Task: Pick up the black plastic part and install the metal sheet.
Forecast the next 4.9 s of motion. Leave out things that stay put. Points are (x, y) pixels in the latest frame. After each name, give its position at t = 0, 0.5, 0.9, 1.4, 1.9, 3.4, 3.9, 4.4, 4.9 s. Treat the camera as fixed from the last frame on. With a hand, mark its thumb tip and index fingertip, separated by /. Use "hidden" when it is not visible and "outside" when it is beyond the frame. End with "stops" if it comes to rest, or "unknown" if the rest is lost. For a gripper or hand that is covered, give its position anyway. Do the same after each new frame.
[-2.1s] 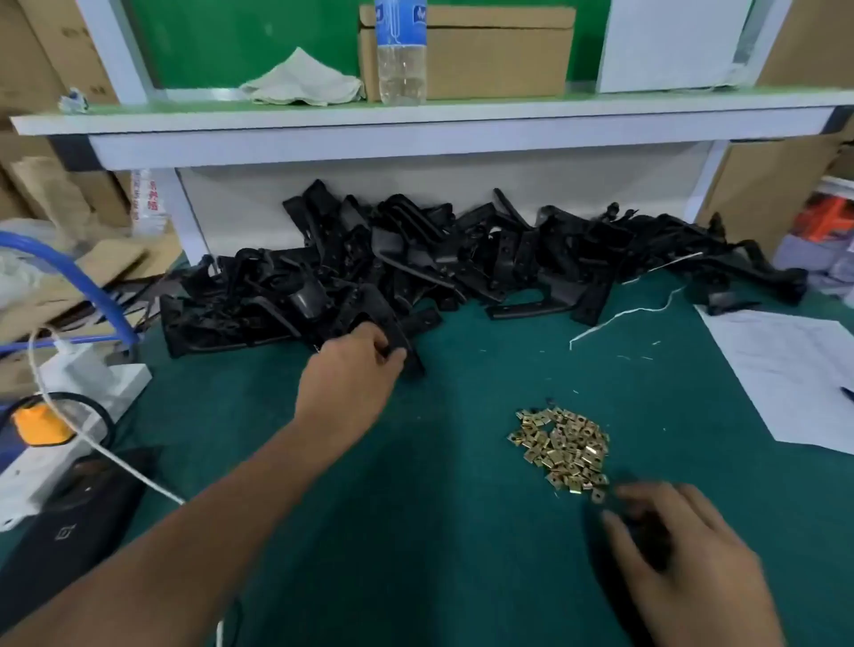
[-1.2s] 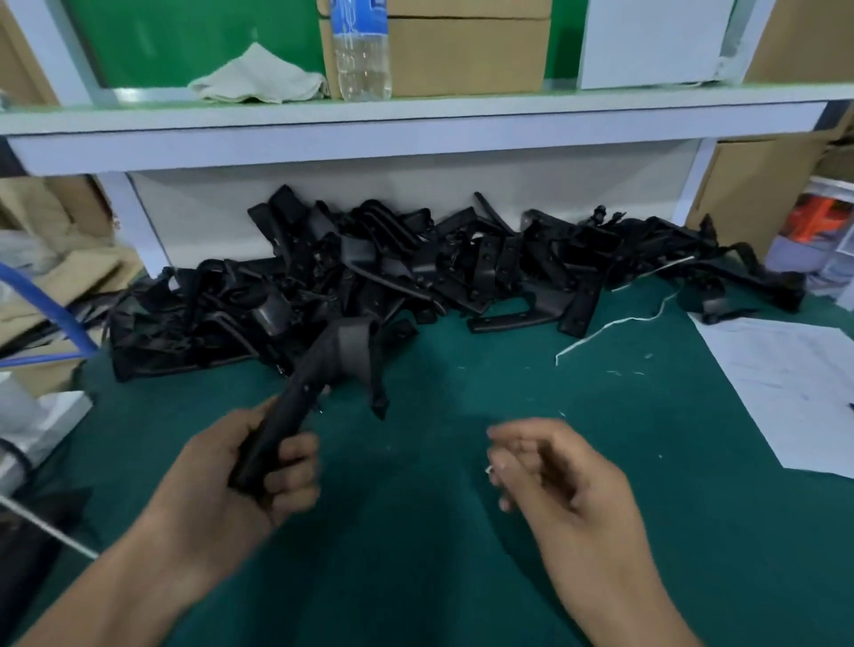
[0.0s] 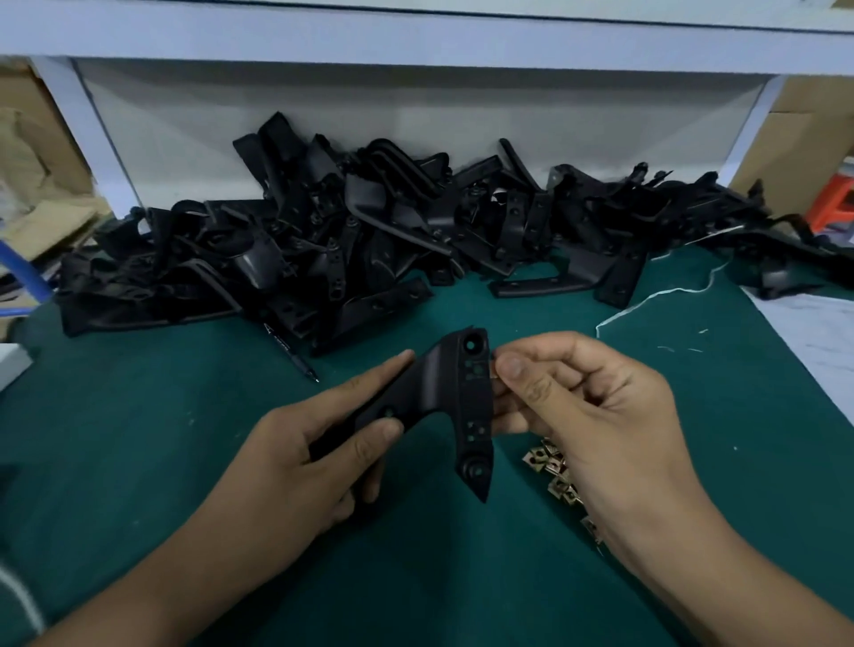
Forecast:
black plastic bracket: (420, 387) (433, 397) (442, 445) (383, 357) (401, 376) (401, 372) (402, 374) (409, 376) (409, 379)
brass metal clip: (494, 363) (491, 379) (508, 445) (422, 315) (450, 342) (449, 338) (455, 342) (460, 346) (460, 350)
brass metal clip: hidden hidden hidden hidden (544, 433) (512, 374) (483, 406) (484, 402) (480, 409)
left hand: (390, 426)/(401, 348) (410, 455)/(421, 366) (419, 476)/(449, 394) (365, 401)/(367, 330) (381, 416)/(384, 348) (376, 411)/(382, 348) (380, 412)/(386, 343) (380, 418)/(387, 348) (384, 424)/(390, 351)
right hand: (506, 367)/(497, 362) (500, 382)/(502, 382) (512, 453)/(474, 378) (567, 377)/(557, 383) (536, 431)/(548, 432) (525, 386)/(509, 364) (495, 390)/(481, 408) (493, 381)/(477, 413) (491, 393)/(488, 427)

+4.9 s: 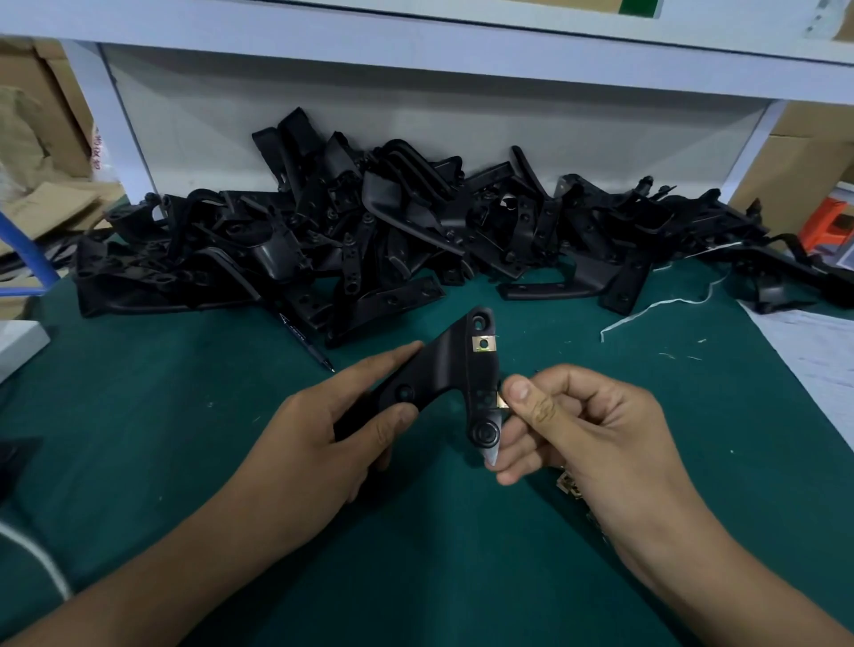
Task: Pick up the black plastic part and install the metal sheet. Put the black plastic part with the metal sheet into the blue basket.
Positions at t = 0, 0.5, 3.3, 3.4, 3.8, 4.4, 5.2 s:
black plastic bracket: (391, 303) (391, 303) (391, 303) (391, 303) (391, 303) (391, 303) (314, 316)
brass metal clip: hidden hidden hidden hidden hidden (574, 428) (609, 357)
right hand: (514, 385)/(507, 418) (512, 387)/(527, 435) unknown

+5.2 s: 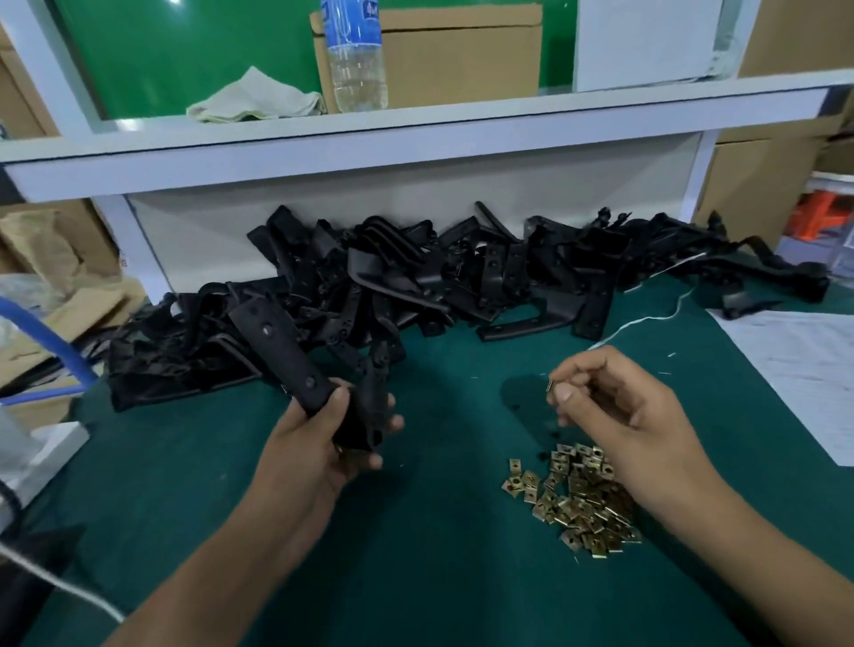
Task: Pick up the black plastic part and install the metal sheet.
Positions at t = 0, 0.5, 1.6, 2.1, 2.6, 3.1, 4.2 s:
black plastic bracket: (310, 383) (387, 402) (400, 411) (400, 414) (354, 395) (377, 400) (392, 400)
brass metal clip: (551, 390) (460, 408) (458, 417) (454, 427) (408, 385) (421, 387) (436, 393)
brass metal clip: hidden hidden hidden hidden hidden (460, 428) (445, 442)
left hand: (348, 393)/(359, 389) (428, 442)/(420, 399) (433, 448)/(430, 416) (444, 457)/(426, 437) (410, 436)/(395, 408) (415, 436)/(415, 409) (417, 436)/(427, 410)
right hand: (558, 391)/(556, 385) (470, 411)/(455, 409) (463, 416)/(452, 433) (460, 419)/(455, 449) (505, 462)/(502, 456) (465, 437)/(465, 424) (455, 430)/(445, 445)

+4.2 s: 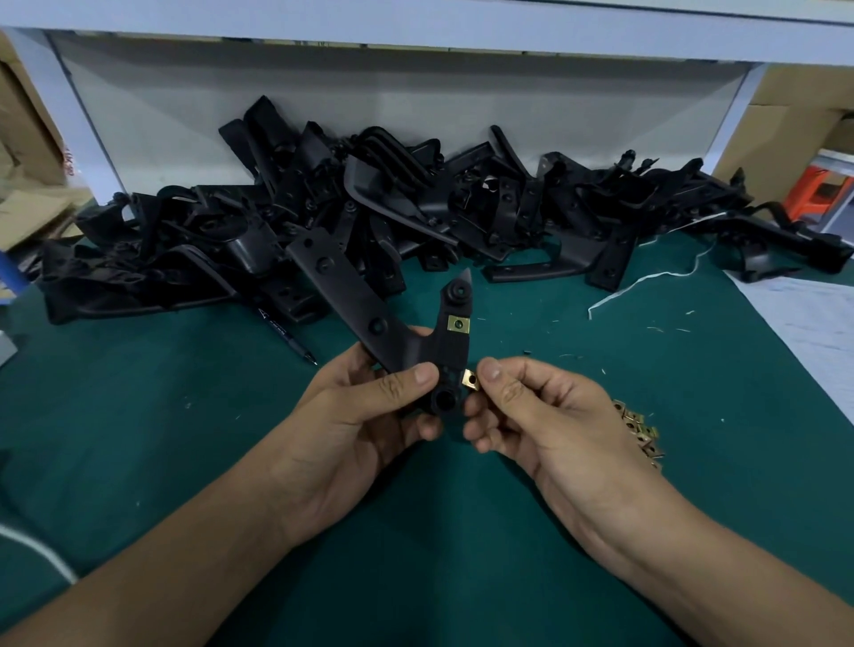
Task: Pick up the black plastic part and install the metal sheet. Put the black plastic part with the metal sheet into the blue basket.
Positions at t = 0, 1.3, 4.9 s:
left hand: (435, 372)/(441, 344) (432, 372)/(441, 345) (357, 274)/(355, 293)

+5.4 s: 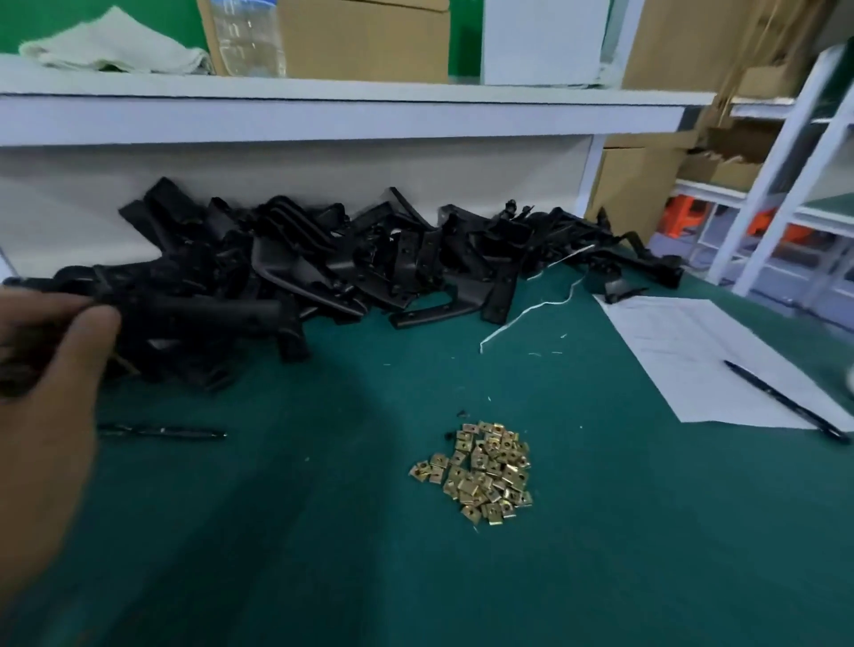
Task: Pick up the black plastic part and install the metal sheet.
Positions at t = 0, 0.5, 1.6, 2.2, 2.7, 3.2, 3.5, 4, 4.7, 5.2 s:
black plastic bracket: (243, 395) (190, 500) (356, 458) (356, 446) (356, 442) (352, 436) (353, 437) (349, 439) (339, 427) (343, 428)
brass metal clip: hidden hidden (418, 467) (395, 401) (375, 407) (378, 397) (369, 408) (369, 413) (348, 388) (350, 396)

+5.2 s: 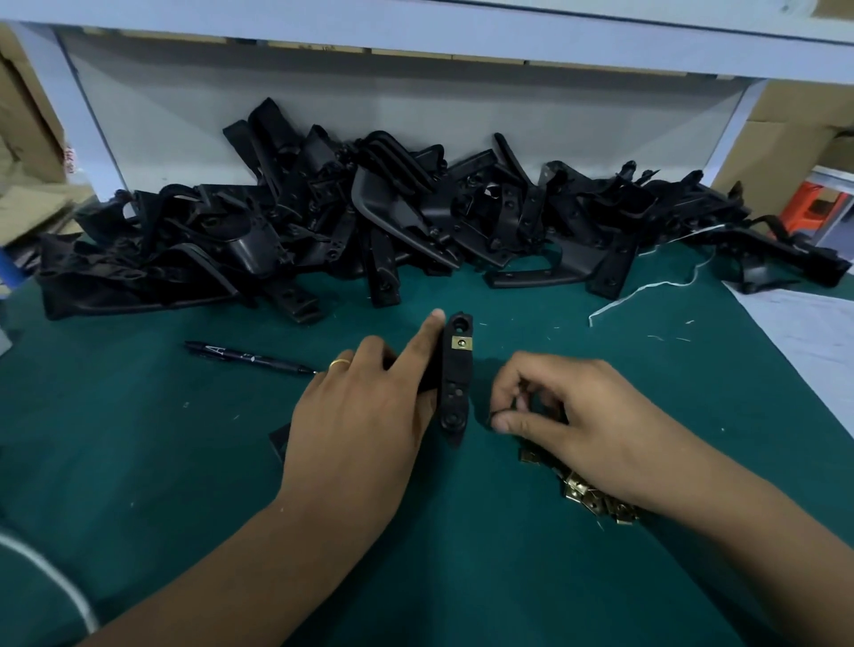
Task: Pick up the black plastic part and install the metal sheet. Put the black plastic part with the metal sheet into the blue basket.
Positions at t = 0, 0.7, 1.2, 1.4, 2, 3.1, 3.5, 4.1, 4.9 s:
black plastic bracket: (450, 378) (447, 365) (442, 359) (442, 361) (443, 363) hidden hidden hidden hidden
brass metal clip: (462, 343) (458, 329) (451, 322) (452, 325) (458, 327) hidden hidden hidden hidden
brass metal clip: (494, 423) (477, 375) (472, 377) (470, 379) (464, 386) hidden hidden hidden hidden
left hand: (426, 382)/(430, 297) (422, 379)/(423, 288) (412, 380)/(416, 286) (413, 378)/(419, 286) (415, 399)/(427, 288) unknown
right hand: (496, 422)/(502, 414) (490, 368)/(477, 381) (483, 373)/(468, 391) (483, 374)/(467, 391) (478, 381)/(458, 394) unknown

